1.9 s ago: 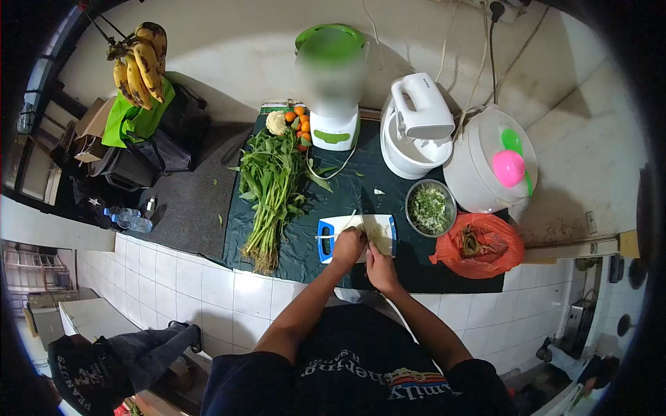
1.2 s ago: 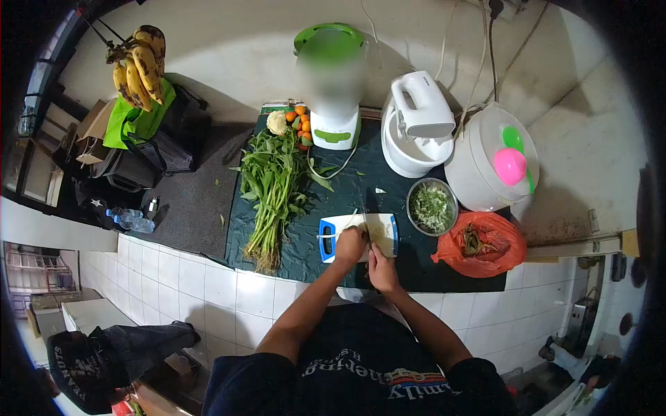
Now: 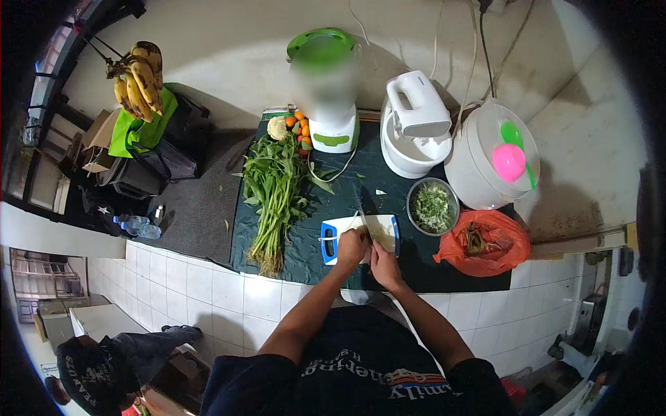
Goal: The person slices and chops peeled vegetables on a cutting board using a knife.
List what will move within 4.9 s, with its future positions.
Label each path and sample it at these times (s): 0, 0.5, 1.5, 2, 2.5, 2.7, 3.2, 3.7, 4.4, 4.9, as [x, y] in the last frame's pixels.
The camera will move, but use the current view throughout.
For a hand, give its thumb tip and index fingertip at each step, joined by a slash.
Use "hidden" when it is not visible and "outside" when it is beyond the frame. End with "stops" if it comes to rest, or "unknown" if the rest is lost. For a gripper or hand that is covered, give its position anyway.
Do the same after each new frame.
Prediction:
kitchen knife with black handle: [363, 217] [370, 227] [373, 224] [368, 228] [362, 231] [367, 231] [359, 232] [356, 230] [363, 244] [375, 237]
left hand: [367, 238]/[363, 235] [365, 236]/[363, 235] [360, 238]/[360, 235] [359, 241]/[365, 232] [373, 255]/[385, 241] [366, 257]/[378, 243] [369, 254]/[382, 245] [369, 251]/[383, 237] [351, 224]/[350, 215] [346, 236]/[352, 229]
right hand: [373, 250]/[374, 242] [374, 252]/[376, 244] [378, 250]/[379, 240] [376, 257]/[383, 245] [376, 266]/[388, 252] [377, 262]/[391, 249] [374, 268]/[387, 255] [371, 270]/[383, 258] [371, 277]/[380, 273] [380, 267]/[389, 263]

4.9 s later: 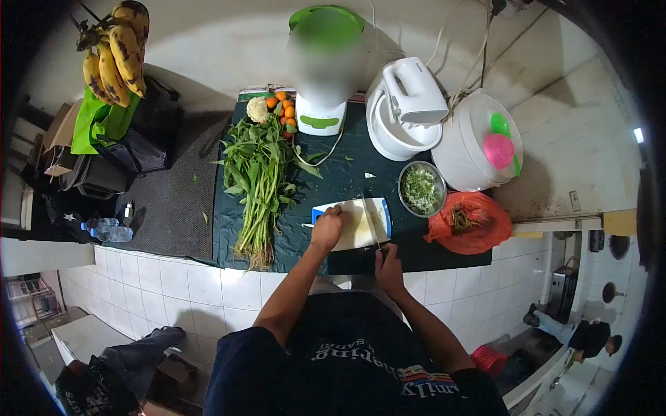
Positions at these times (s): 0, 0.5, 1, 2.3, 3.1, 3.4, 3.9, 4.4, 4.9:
kitchen knife with black handle: [370, 222] [368, 216] [364, 212] [361, 207] stops
pale peeled vegetable stalk: [342, 212] [351, 211] [357, 216] stops
left hand: [340, 222]/[345, 214] [348, 222]/[353, 211] [350, 229]/[358, 219] stops
right hand: [378, 252]/[386, 247] [375, 247]/[382, 241] [370, 245]/[371, 235] [365, 243]/[370, 227] [364, 232]/[368, 219] [362, 239]/[366, 227] [363, 241]/[368, 224] stops

